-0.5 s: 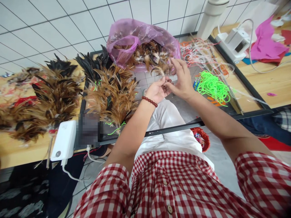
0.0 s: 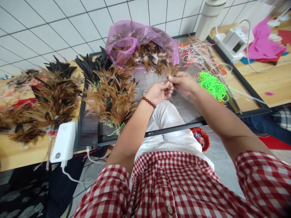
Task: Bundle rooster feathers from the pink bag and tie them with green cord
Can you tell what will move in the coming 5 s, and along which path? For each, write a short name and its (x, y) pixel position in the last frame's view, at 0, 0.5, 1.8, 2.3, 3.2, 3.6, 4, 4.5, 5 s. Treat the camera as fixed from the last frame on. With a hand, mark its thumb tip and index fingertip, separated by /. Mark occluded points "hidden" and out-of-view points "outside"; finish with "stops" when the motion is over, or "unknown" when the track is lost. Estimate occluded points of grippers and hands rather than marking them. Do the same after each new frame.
small bunch of brown rooster feathers: (171, 72) (169, 72) (148, 66) (146, 66) (143, 66) stops
left hand: (171, 80)/(172, 84) (170, 80)/(169, 81) (153, 70)/(155, 70) unknown

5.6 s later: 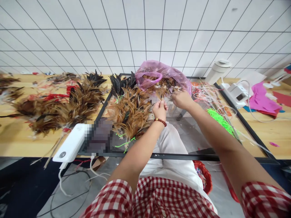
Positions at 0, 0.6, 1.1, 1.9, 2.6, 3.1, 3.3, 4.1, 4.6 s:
small bunch of brown rooster feathers: (161, 93) (170, 95) (171, 96) (163, 95) (166, 95) (166, 95) (165, 94) (171, 96) (180, 96)
left hand: (163, 101)/(165, 102) (172, 103)/(173, 105) (173, 105)/(174, 108) (168, 100)/(169, 102) (171, 102)/(171, 104) (169, 101)/(169, 104) (168, 102)/(169, 104) (173, 103)/(173, 106) (179, 108)/(180, 110)
right hand: (174, 100)/(173, 101) (172, 102)/(175, 103) (172, 102)/(175, 104) (176, 105)/(172, 105) (172, 100)/(175, 101) (168, 106)/(170, 104) (174, 101)/(175, 103) (173, 102)/(174, 98) (174, 103)/(175, 106)

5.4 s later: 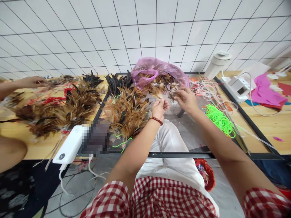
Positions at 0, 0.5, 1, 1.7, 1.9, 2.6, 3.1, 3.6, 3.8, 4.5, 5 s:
small bunch of brown rooster feathers: (157, 93) (155, 94) (158, 93) (154, 93) (155, 93) (166, 95) (160, 93) (159, 93) (162, 93) (164, 94) (166, 95)
left hand: (164, 99)/(165, 100) (160, 99)/(162, 100) (164, 98)/(165, 101) (161, 98)/(162, 100) (160, 99)/(162, 100) (169, 103)/(170, 105) (162, 100)/(164, 103) (162, 101)/(163, 103) (164, 101)/(165, 103) (166, 102)/(167, 104) (169, 102)/(169, 105)
right hand: (174, 97)/(174, 92) (179, 102)/(178, 101) (172, 101)/(171, 100) (173, 101)/(170, 100) (172, 104)/(170, 104) (171, 101)/(169, 103) (176, 96)/(174, 98) (179, 93)/(175, 93) (171, 98)/(169, 99) (169, 102)/(167, 101) (172, 101)/(169, 103)

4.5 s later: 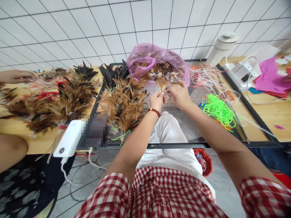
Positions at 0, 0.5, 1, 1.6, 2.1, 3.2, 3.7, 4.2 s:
small bunch of brown rooster feathers: (162, 84) (164, 86) (155, 83) (159, 83) (167, 86) (154, 84) (151, 83) (149, 83)
left hand: (164, 93)/(165, 95) (168, 93)/(168, 96) (160, 91)/(162, 92) (164, 92)/(165, 94) (169, 96)/(169, 100) (159, 91)/(161, 92) (157, 90)/(159, 91) (157, 88)/(158, 91)
right hand: (168, 93)/(165, 92) (171, 92)/(168, 94) (171, 95)/(168, 95) (171, 93)/(167, 95) (170, 93)/(167, 93) (172, 92)/(170, 93) (169, 95)/(169, 95) (175, 93)/(171, 94)

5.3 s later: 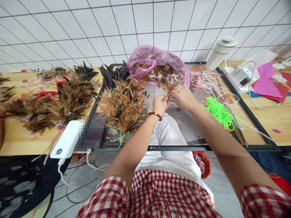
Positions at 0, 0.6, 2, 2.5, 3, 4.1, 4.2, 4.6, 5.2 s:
small bunch of brown rooster feathers: (168, 88) (157, 85) (157, 84) (157, 84) (157, 85) (165, 88) (165, 89) (166, 88) (169, 90)
left hand: (169, 98)/(169, 101) (162, 92)/(163, 96) (160, 91)/(162, 94) (159, 91)/(162, 93) (160, 90)/(162, 94) (166, 97)/(168, 100) (166, 97)/(167, 100) (167, 96)/(168, 99) (171, 97)/(172, 101)
right hand: (171, 96)/(169, 97) (172, 97)/(170, 97) (171, 101)/(170, 100) (169, 102)/(166, 103) (172, 99)/(171, 99) (170, 96)/(169, 98) stops

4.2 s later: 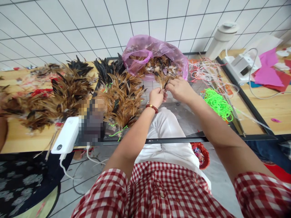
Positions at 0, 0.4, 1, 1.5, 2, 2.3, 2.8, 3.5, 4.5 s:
small bunch of brown rooster feathers: (163, 81) (163, 80) (166, 82) (168, 86) (170, 89) (172, 95) (170, 96) (165, 98) (168, 101)
left hand: (164, 90)/(165, 93) (164, 89)/(165, 92) (169, 89)/(169, 93) (167, 90)/(167, 94) (166, 80)/(165, 83) (170, 81)/(168, 87) (167, 80)/(167, 84) (170, 82)/(169, 87) (171, 87)/(171, 92)
right hand: (168, 89)/(166, 91) (167, 88)/(164, 90) (168, 89)/(165, 91) (165, 92)/(157, 89) (165, 84)/(166, 89) (161, 85)/(166, 89) (158, 88)/(164, 94) (169, 85)/(160, 78) (166, 81)/(167, 82)

